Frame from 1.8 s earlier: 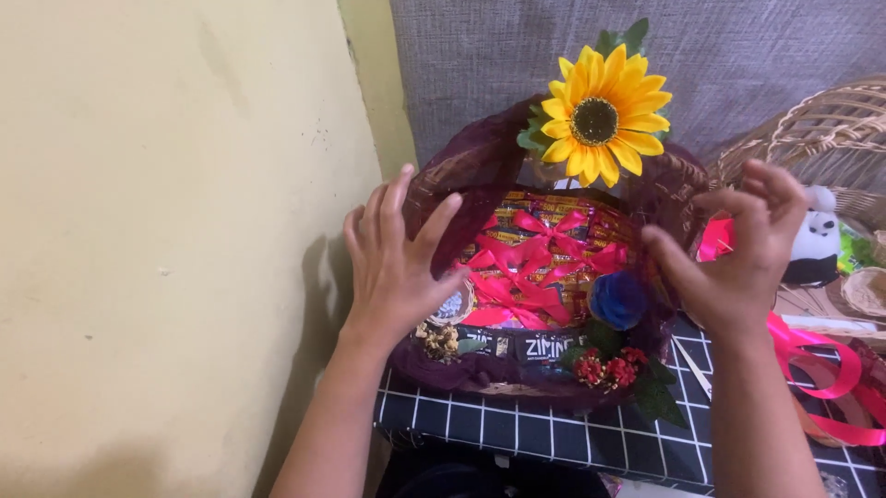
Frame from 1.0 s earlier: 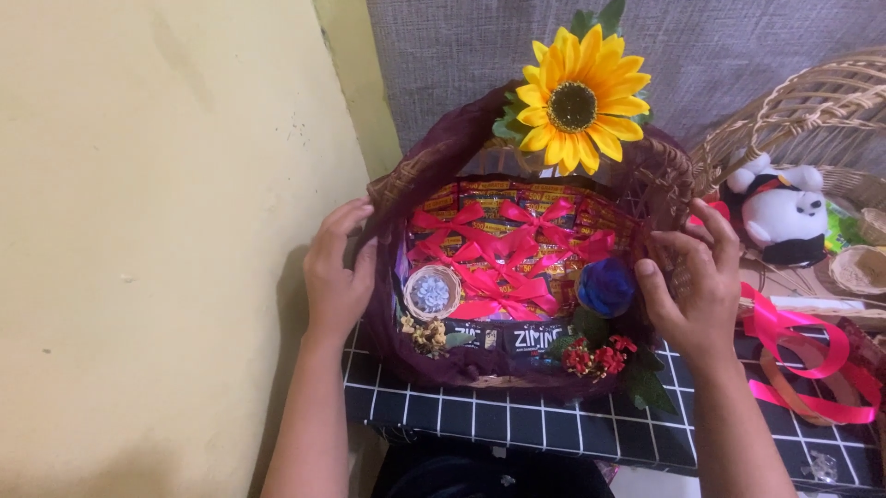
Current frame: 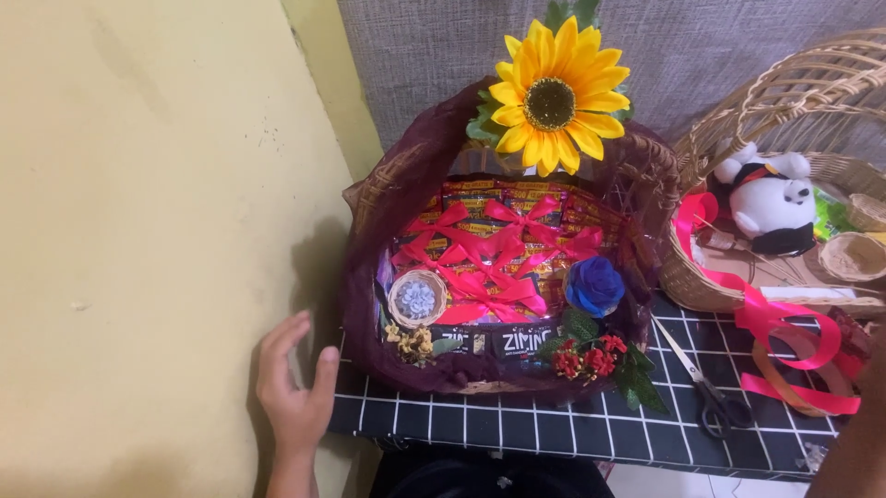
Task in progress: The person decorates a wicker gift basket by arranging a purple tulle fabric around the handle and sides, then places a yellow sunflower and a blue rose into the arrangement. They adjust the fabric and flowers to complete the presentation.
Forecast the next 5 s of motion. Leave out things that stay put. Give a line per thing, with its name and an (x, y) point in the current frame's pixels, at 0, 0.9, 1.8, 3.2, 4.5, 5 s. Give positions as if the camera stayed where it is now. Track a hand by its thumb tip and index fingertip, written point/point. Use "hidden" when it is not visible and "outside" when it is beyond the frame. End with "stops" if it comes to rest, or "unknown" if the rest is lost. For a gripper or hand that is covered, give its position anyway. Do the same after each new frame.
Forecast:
long pink ribbon: (766, 315) (744, 311) (753, 303) (758, 313) stops
panda plush toy: (766, 201) (774, 194) (788, 193) (773, 201) stops
left hand: (331, 348)/(310, 324) (336, 358)/(328, 341) (340, 356)/(335, 340) (359, 349)/(328, 333) (363, 265)/(356, 245) (345, 267)/(355, 245)
right hand: (869, 265)/(862, 265) (694, 259)/(718, 246) (744, 231)/(759, 202) (727, 237)/(742, 233) (672, 272)/(695, 275) (685, 305)/(689, 264)

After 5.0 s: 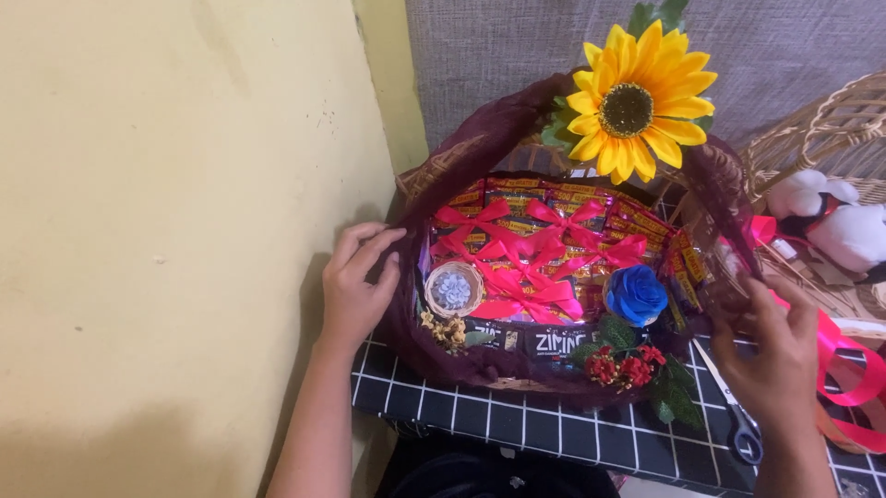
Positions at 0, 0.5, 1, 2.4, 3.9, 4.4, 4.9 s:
left hand: (390, 252)/(402, 231) (393, 263)/(402, 236) (394, 263)/(401, 234) (402, 220)/(396, 224) (343, 289)/(331, 280) (347, 290)/(339, 285) (354, 296)/(351, 289)
right hand: (730, 324)/(738, 282) (723, 329)/(730, 308) (748, 352)/(744, 313) (715, 256)/(725, 257) unknown

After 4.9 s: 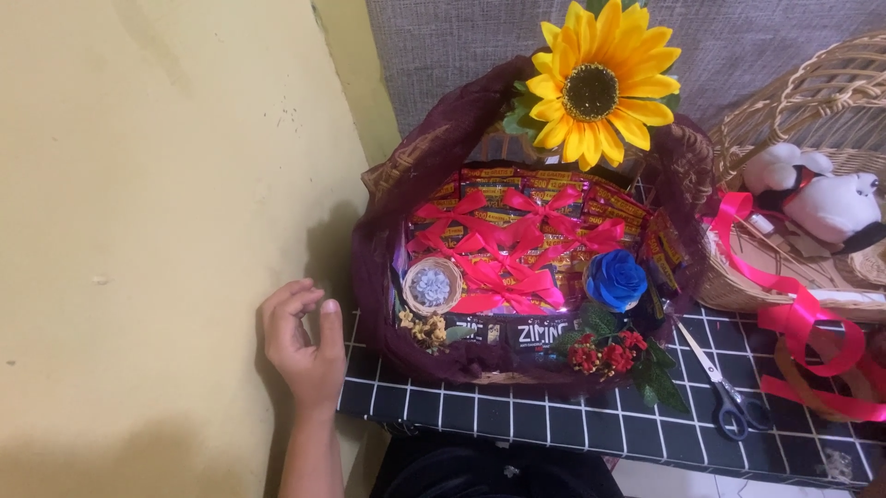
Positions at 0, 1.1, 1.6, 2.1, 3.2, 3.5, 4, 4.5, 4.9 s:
roll of clear tape: (825, 375) (810, 325) (808, 389) (765, 394) (676, 420) (668, 422) (632, 465) (613, 474) (625, 469)
long pink ribbon: (795, 317) (770, 328) (718, 362) stops
left hand: (327, 301)/(323, 294) (416, 370)/(406, 356) (630, 413)/(628, 345) (645, 476)/(636, 463) (666, 489)/(669, 437) (660, 488)/(664, 455) (617, 445)/(628, 387) (596, 422)/(600, 409) (594, 452)/(601, 406)

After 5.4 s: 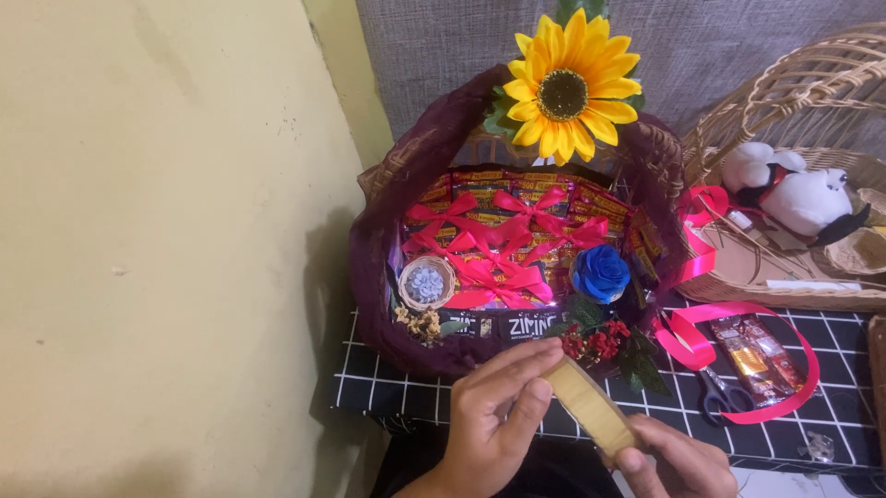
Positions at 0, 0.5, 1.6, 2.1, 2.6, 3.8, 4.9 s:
roll of clear tape: (588, 408) (575, 405) (573, 403) (582, 411) (594, 422) (592, 440) (575, 444)
left hand: (548, 386)/(561, 352) (578, 418)/(571, 362) (585, 441)/(544, 339) (600, 449)/(578, 385) (583, 450)/(577, 382) (584, 452)/(570, 456) (553, 453)/(553, 435)
right hand: (624, 450)/(620, 434) (623, 446)/(600, 429) (592, 456)/(577, 442) (589, 454)/(569, 431) (625, 471)/(601, 431) (625, 455)/(604, 451) (616, 465)/(580, 440)

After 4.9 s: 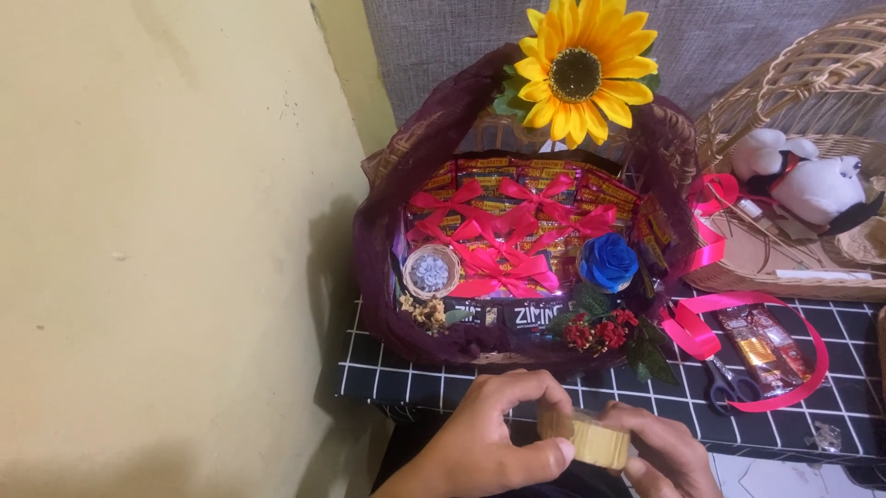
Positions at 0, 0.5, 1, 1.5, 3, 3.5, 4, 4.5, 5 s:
roll of clear tape: (587, 439) (583, 434) (572, 415) (559, 405) (566, 409) (565, 408) (562, 400) (560, 395) (561, 391)
left hand: (566, 448)/(565, 429) (566, 446)/(551, 433) (587, 436)/(589, 391) (538, 374)/(554, 362) (567, 400)/(570, 381) (566, 397)/(570, 379) (564, 391)/(566, 372) stops
right hand: (628, 459)/(590, 433) (614, 452)/(580, 426) (580, 438)/(577, 428) (601, 440)/(587, 410) (594, 431)/(595, 435) (589, 429)/(594, 435) (578, 425)/(574, 429) (574, 417)/(580, 431) (580, 410)/(576, 426)

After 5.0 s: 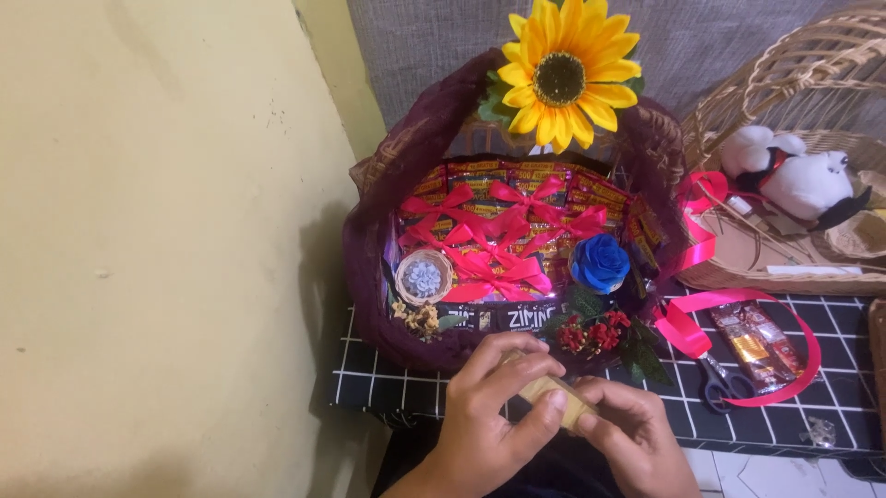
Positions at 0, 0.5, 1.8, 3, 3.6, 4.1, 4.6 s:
roll of clear tape: (555, 396) (554, 393) (558, 345) stops
left hand: (557, 392)/(560, 371) (552, 382)/(556, 351) (556, 391)/(554, 387) (551, 380)/(548, 379) (558, 393)/(556, 372) (549, 380)/(553, 376) (552, 389)/(555, 390)
right hand: (575, 414)/(572, 430) (585, 424)/(568, 408) (558, 406)/(562, 373) (559, 404)/(566, 375) (552, 403)/(562, 368) (556, 400)/(577, 360) (564, 396)/(571, 362)

